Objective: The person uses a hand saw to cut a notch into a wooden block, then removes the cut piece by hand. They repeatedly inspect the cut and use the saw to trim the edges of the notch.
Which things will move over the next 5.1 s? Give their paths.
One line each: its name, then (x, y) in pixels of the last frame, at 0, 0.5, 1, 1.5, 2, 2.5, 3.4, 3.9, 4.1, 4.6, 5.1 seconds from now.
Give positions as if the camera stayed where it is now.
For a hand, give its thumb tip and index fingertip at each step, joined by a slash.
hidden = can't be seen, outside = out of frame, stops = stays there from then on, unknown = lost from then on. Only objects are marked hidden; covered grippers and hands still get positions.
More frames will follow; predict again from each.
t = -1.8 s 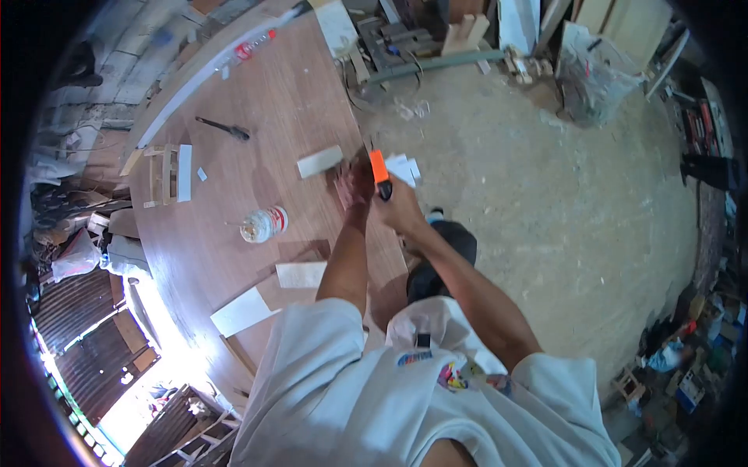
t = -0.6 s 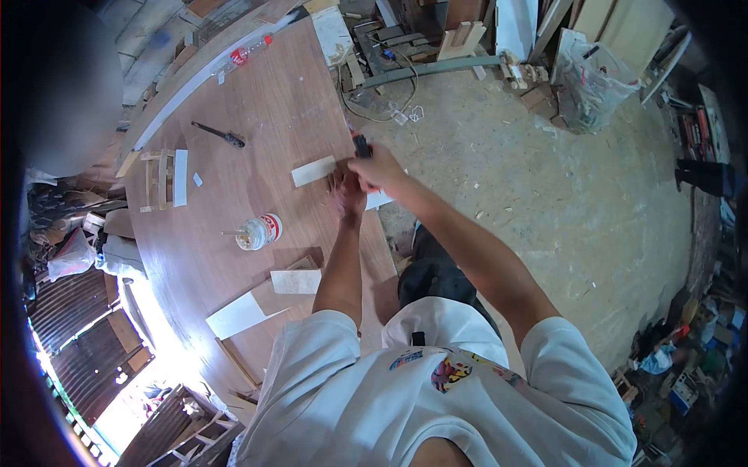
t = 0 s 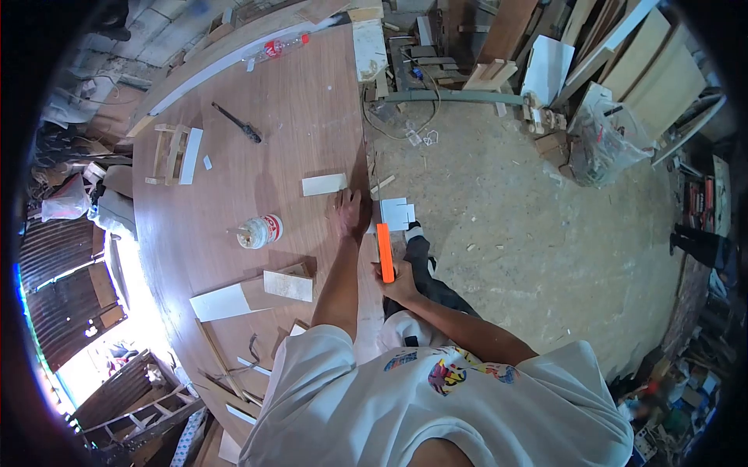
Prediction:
hand saw with orange and black handle: (383, 233) (382, 242) (427, 243) (448, 204) (447, 191) (480, 210) (460, 230) (465, 227) (466, 226) (466, 234) (493, 227)
notched wooden block with a white face: (382, 215) (380, 217) (379, 216) (374, 213) (374, 207) (382, 203) (378, 238) (368, 214) (355, 231) (392, 256) (398, 266)
left hand: (363, 201)/(360, 195) (366, 201)/(360, 198) (365, 195)/(361, 196) (376, 223)/(366, 199) (368, 223)/(366, 190) (376, 226)/(371, 192) (343, 252)/(409, 240) (386, 253)/(388, 208) (347, 266)/(373, 207) (409, 289)/(408, 235) (384, 269)/(404, 233)
right hand: (375, 270)/(379, 271) (371, 283)/(381, 281) (405, 284)/(411, 283) (425, 221)/(428, 219) (429, 212)/(427, 206) (460, 229)/(464, 227) (448, 258)/(451, 256) (451, 254)/(451, 252) (452, 253)/(454, 253) (452, 261)/(455, 261) (465, 268)/(463, 245)

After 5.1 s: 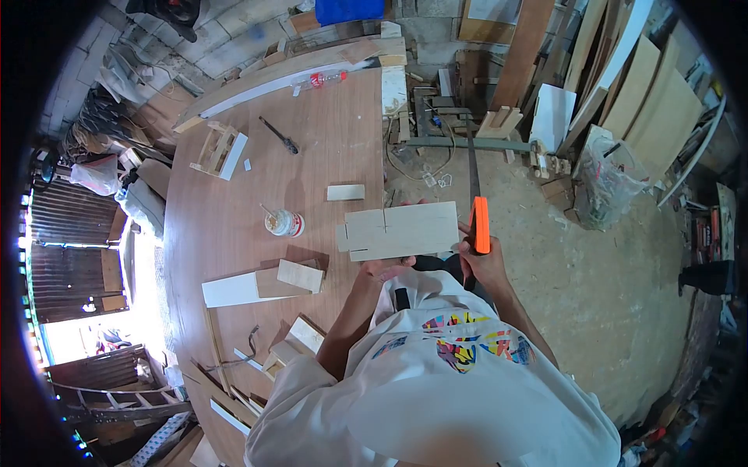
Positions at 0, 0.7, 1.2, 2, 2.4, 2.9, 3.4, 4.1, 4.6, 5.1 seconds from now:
hand saw with orange and black handle: (479, 210) (472, 205) (474, 205) (475, 211) (475, 212) (472, 212) (487, 209) (479, 208) (484, 240) (468, 212)
notched wooden block with a white face: (399, 231) (389, 228) (389, 226) (390, 230) (390, 231) (388, 229) (390, 221) (436, 209) (448, 217) (425, 226)
left hand: (387, 231)/(406, 206) (380, 227)/(390, 198) (397, 246)/(392, 194) (405, 263)/(398, 199) (404, 261)/(398, 199) (402, 260)/(394, 197) (414, 247)/(403, 197) (435, 246)/(417, 200) (436, 251)/(429, 205) (438, 251)/(431, 219)
right hand: (455, 242)/(455, 228) (447, 239)/(450, 224) (447, 239)/(450, 224) (448, 240)/(449, 228) (449, 243)/(452, 226) (446, 242)/(446, 228) (453, 236)/(460, 212) (453, 249)/(459, 250) (460, 250)/(463, 252) (448, 261)/(441, 226)

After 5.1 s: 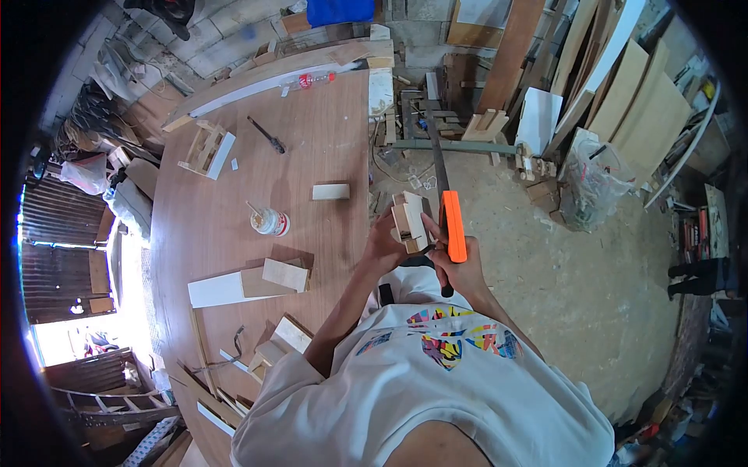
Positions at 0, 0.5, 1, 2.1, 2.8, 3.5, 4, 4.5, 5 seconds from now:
hand saw with orange and black handle: (451, 207) (452, 210) (447, 213) (461, 235) (478, 229) (439, 220) (388, 244) (380, 252) (375, 243)
notched wooden block with a white face: (409, 222) (419, 224) (408, 229) (423, 226) (379, 228) stops
left hand: (422, 246)/(415, 215) (422, 246)/(410, 197) (420, 248)/(417, 209) (405, 248)/(406, 204) (374, 247)/(371, 211) (363, 228)/(362, 213) (365, 222)/(361, 212) stops
right hand: (432, 255)/(424, 220) (434, 253)/(428, 226) (430, 256)/(423, 231) (445, 243)/(445, 246) (464, 235)/(467, 230) (432, 251)/(441, 245) (383, 289)/(391, 276) (369, 304)/(377, 288) (365, 279)/(373, 267)

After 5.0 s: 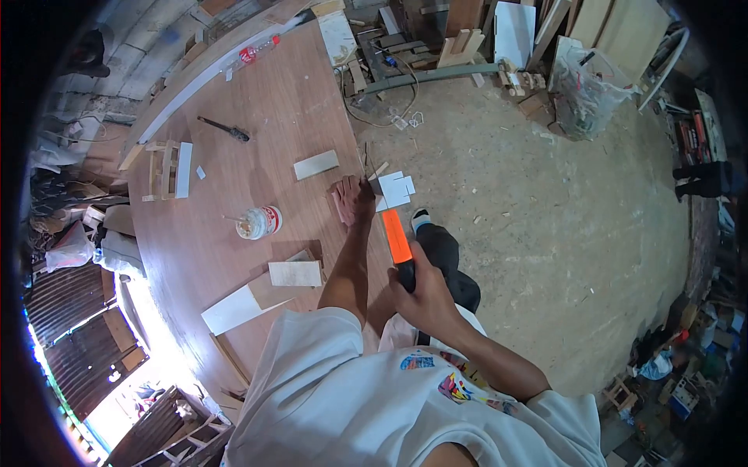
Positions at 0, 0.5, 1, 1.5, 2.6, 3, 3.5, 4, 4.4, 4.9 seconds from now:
hand saw with orange and black handle: (392, 222) (391, 182) (384, 166) (383, 147) (371, 150) (381, 139) (371, 158) (379, 170) (369, 145) (385, 191)
left hand: (365, 181)/(358, 181) (380, 189)/(372, 185) (368, 182)/(361, 176) (368, 182)/(359, 179) (367, 184)/(357, 179) (365, 180)/(359, 177) (369, 186)/(358, 180) (365, 183)/(359, 178) stops
right hand: (393, 271)/(398, 252) (373, 211)/(382, 199) (372, 188)/(376, 184) (374, 175)/(380, 173) (365, 168)/(365, 167) (373, 170)/(377, 167) (367, 175)/(366, 171) (377, 190)/(376, 186) (364, 163)/(365, 162) (386, 226)/(388, 221)

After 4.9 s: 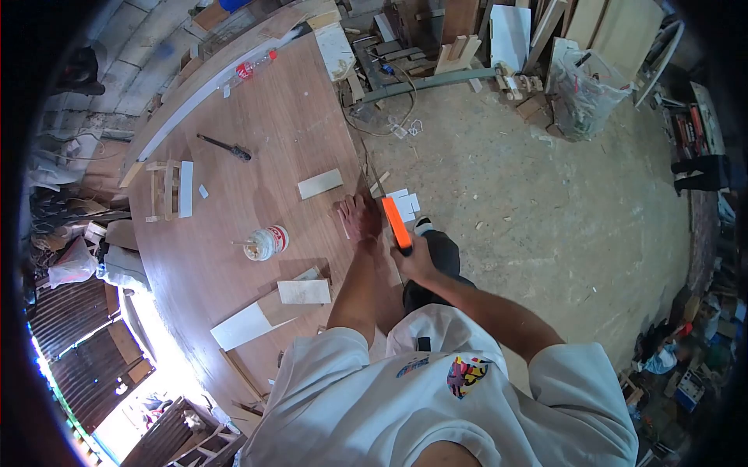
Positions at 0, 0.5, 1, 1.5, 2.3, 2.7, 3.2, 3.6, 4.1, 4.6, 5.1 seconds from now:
hand saw with orange and black handle: (390, 210) (390, 229) (401, 220) (450, 184) (423, 189) (416, 183) (393, 164) (388, 166) (383, 164) (371, 142) (385, 144)
left hand: (369, 199)/(362, 198) (368, 205)/(357, 197) (366, 200)/(360, 198) (368, 197)/(363, 197) (370, 201)/(360, 199) (375, 205)/(363, 201) (370, 207)/(357, 202) (369, 213)/(356, 206) (361, 220)/(347, 212) (366, 222)/(352, 212) (365, 217)/(350, 204)
right hand: (393, 245)/(395, 240) (389, 264)/(389, 257) (398, 261)/(402, 266) (448, 244)/(445, 205) (424, 247)/(402, 194) (404, 240)/(389, 189) (384, 218)/(381, 173) (379, 227)/(374, 179) (365, 226)/(372, 215) (348, 191)/(351, 197) (368, 181)/(366, 186)

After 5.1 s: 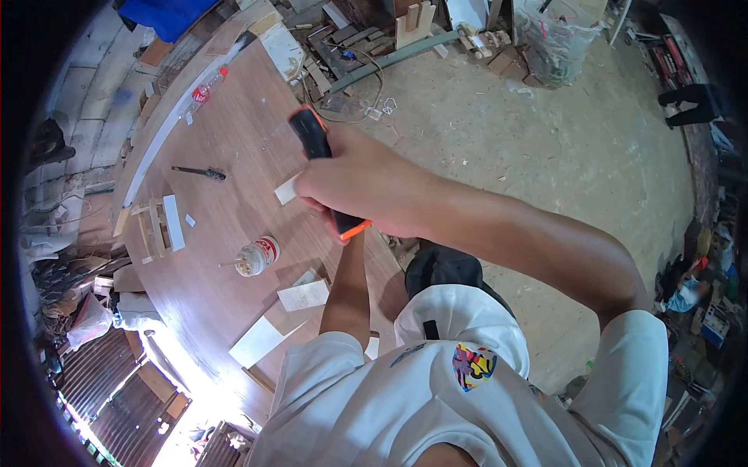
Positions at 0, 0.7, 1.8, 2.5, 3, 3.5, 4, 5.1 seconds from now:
hand saw with orange and black handle: (313, 137) (336, 153) (370, 207) (328, 121) (338, 153) (354, 174) (367, 199) (450, 176)
notched wooden block with a white face: hidden (366, 208) (364, 196) (366, 204) (367, 203) (362, 193) stops
left hand: (349, 208)/(332, 199) (356, 194)/(337, 185) (347, 189)/(342, 192) (348, 188)/(342, 189) (349, 187)/(339, 184) (347, 188)/(334, 183) (339, 186)/(335, 188) (339, 184)/(334, 188)
right hand: (302, 182)/(306, 187) (332, 178)/(338, 179) (382, 246)/(381, 237) (319, 153)/(327, 150) (335, 164)/(336, 168) (354, 194)/(356, 189) (380, 237)/(384, 235) (442, 225)/(443, 229)

